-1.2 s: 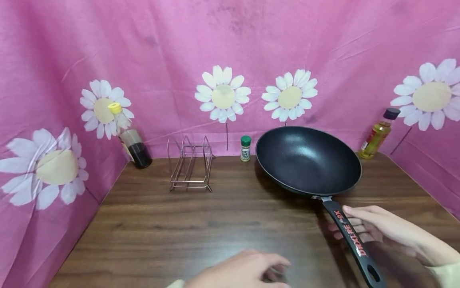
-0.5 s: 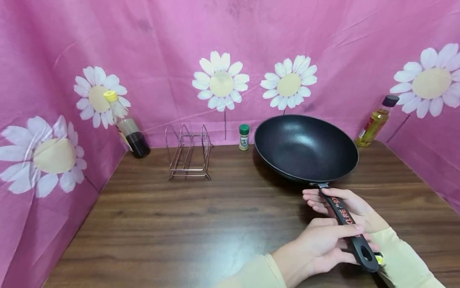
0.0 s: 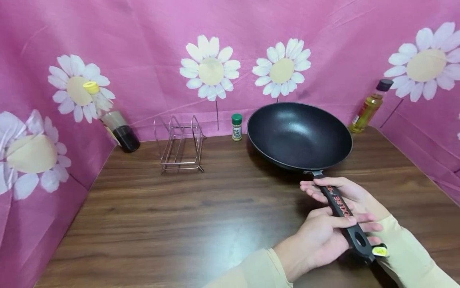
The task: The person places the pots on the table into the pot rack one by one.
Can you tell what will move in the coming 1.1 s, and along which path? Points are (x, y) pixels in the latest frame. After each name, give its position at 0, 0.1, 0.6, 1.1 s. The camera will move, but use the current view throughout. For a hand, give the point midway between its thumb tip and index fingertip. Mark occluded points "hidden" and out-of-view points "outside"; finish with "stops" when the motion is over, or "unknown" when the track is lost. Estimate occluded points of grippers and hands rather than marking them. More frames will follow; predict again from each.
left hand: (373, 215) (371, 214) (367, 211) (353, 209)

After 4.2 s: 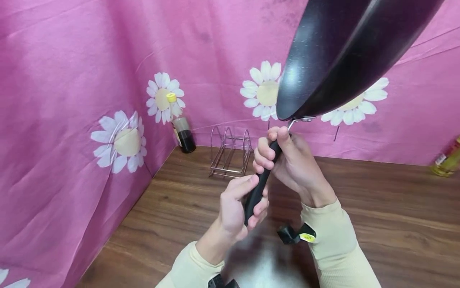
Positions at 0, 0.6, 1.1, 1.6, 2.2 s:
black wok with long handle: (345, 50) (273, 54) (256, 68) (244, 78) (222, 93)
left hand: (265, 187) (259, 187) (248, 189) (228, 195) (218, 203)
right hand: (282, 137) (269, 131) (252, 139) (234, 148) (223, 159)

